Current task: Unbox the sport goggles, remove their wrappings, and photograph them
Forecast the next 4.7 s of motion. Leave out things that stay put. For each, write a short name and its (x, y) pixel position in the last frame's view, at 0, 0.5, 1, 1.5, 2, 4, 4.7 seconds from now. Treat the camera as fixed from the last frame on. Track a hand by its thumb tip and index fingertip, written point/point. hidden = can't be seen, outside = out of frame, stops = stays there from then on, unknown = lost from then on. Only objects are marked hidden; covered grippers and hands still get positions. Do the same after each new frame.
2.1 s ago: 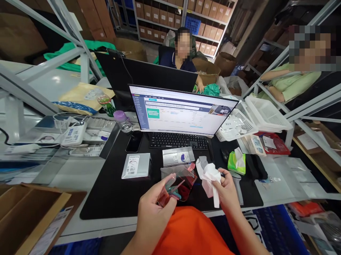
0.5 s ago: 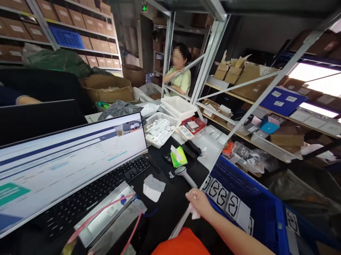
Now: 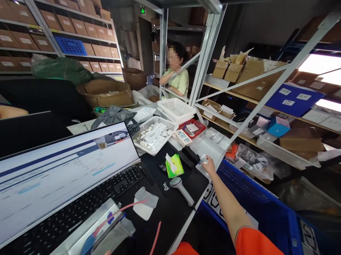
red mirrored sport goggles: hidden (142, 244) (177, 228) (184, 234) (175, 228) outside outside
crumpled white tissue: hidden hidden hidden hidden hidden (109, 251) (117, 246)
small spray bottle: (204, 159) (207, 159) (210, 213) (204, 235) (200, 226) (200, 169) (200, 169)
right hand: (203, 155)/(205, 152) (205, 153)/(207, 151) (207, 220)/(202, 195) (199, 244)/(189, 215) (195, 237)/(189, 208) (122, 253)/outside (133, 241)/(107, 254)

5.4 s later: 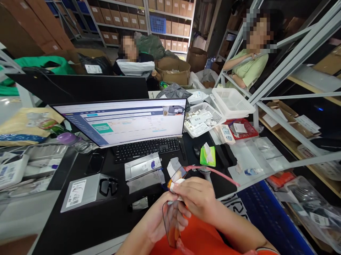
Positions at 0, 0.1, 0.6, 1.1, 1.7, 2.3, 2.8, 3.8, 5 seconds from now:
red mirrored sport goggles: (175, 202) (173, 200) (172, 200) (171, 199) (168, 196) (164, 197) (163, 198) (162, 198) (166, 188)
crumpled white tissue: (177, 184) (177, 179) (170, 183) (181, 176) (177, 169) (164, 179) (163, 180) (167, 178) (207, 192)
left hand: (179, 194)/(184, 210) (178, 193)/(183, 208) (177, 193)/(182, 209) (177, 194)/(182, 197) (173, 191)/(179, 196) (171, 191)/(177, 202) (171, 191)/(176, 203) (168, 192)/(176, 195) (157, 192)/(161, 177)
right hand: (181, 193)/(171, 188) (182, 186)/(172, 183) (177, 188)/(167, 186) (184, 182)/(176, 180) (181, 177)/(172, 175) (173, 179)/(164, 181) (170, 182)/(162, 185) (172, 182)/(161, 185) (208, 186)/(209, 182)

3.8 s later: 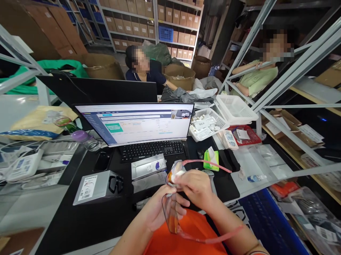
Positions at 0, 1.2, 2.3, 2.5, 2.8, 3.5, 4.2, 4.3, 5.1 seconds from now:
red mirrored sport goggles: (172, 194) (177, 184) (172, 180) (174, 181) (175, 183) (175, 182) (177, 188) (174, 188) (172, 186)
crumpled white tissue: (178, 174) (213, 191) (177, 181) (183, 171) (181, 176) (201, 170) (192, 179) (185, 179) (182, 177)
left hand: (178, 189)/(185, 192) (169, 188)/(173, 173) (170, 186)/(171, 173) (171, 186)/(172, 175) (172, 188)/(174, 176) (170, 188)/(170, 176) (173, 191)/(173, 178) (171, 191)/(172, 177) (170, 188)/(170, 176)
right hand: (183, 179)/(174, 180) (215, 186)/(215, 183) (183, 189)/(173, 184) (188, 174)/(180, 173) (185, 186)/(176, 181) (202, 163)/(202, 162) (196, 177)/(193, 175) (188, 183)/(181, 181) (185, 185)/(177, 181)

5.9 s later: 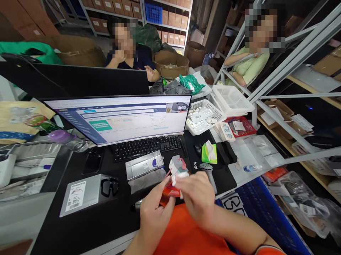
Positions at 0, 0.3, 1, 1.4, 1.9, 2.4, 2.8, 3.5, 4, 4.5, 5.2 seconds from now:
crumpled white tissue: (177, 180) (180, 169) (196, 192) (185, 197) (182, 197) (181, 195) (178, 191) (182, 178) (181, 177) (182, 177) (173, 189)
left hand: (171, 190)/(170, 177) (169, 189)/(169, 177) (164, 190)/(160, 177) (166, 191)/(164, 179) (171, 193)/(169, 179) (172, 194)/(172, 178) (170, 192)/(167, 177) (168, 189)/(168, 177) (168, 189)/(167, 178) (167, 190)/(168, 178) (166, 191)/(163, 178)
right hand: (183, 182)/(175, 182) (183, 174)/(176, 175) (194, 180)/(195, 179) (188, 196)/(189, 187) (181, 195)/(189, 187) (181, 190)/(197, 192) (176, 191)/(194, 198) (180, 174)/(195, 182) (180, 173)/(195, 181) (181, 173)/(196, 182) (171, 188)/(190, 193)

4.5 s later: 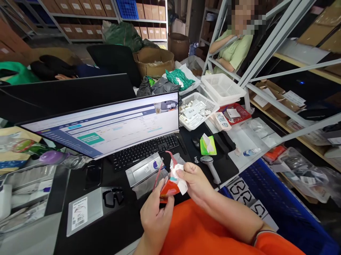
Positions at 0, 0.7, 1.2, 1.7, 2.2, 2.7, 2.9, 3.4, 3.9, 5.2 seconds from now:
red mirrored sport goggles: (170, 186) (165, 188) (166, 191) (168, 191) (169, 191) (165, 191) (168, 195) (172, 208) (173, 215) (171, 216)
crumpled white tissue: (179, 178) (172, 191) (175, 191) (178, 189) (179, 188) (200, 179) (213, 169) (188, 188) (190, 186) (182, 205)
left hand: (167, 193)/(165, 181) (166, 194)/(161, 182) (166, 196)/(163, 184) (166, 197)/(165, 184) (167, 198)/(166, 185) (157, 198)/(161, 181) (156, 201)/(164, 182) (161, 210)/(172, 191) (159, 217)/(174, 191) (159, 217)/(176, 193)
right hand: (176, 174)/(194, 179) (169, 191)/(190, 191) (173, 186)/(192, 189) (175, 184)/(194, 187) (176, 186)/(195, 186) (199, 173)/(213, 176) (211, 168)/(228, 173) (190, 190)/(210, 185) (189, 190)/(209, 177) (186, 207)/(201, 202)

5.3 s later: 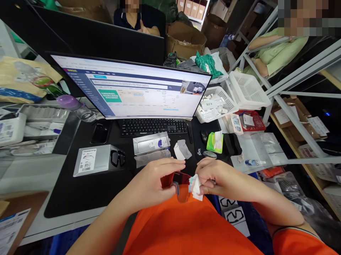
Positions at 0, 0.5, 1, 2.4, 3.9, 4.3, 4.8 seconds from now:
red mirrored sport goggles: (180, 187) (176, 186) (173, 184) (170, 181) (168, 177) (164, 169) (162, 169)
crumpled white tissue: (196, 186) (182, 185) (182, 189) (177, 186) (198, 170) (181, 172) (176, 175)
left hand: (170, 183)/(188, 168) (182, 183)/(179, 182) (172, 182)/(175, 181) (169, 179)/(174, 177) (151, 180)/(158, 167) (151, 171)/(152, 161) (153, 171)/(153, 162)
right hand: (198, 189)/(217, 188) (184, 188)/(197, 184) (185, 192)/(196, 183) (184, 183)/(190, 184) (203, 168)/(203, 169) (188, 174)/(188, 175) (183, 177)/(184, 176)

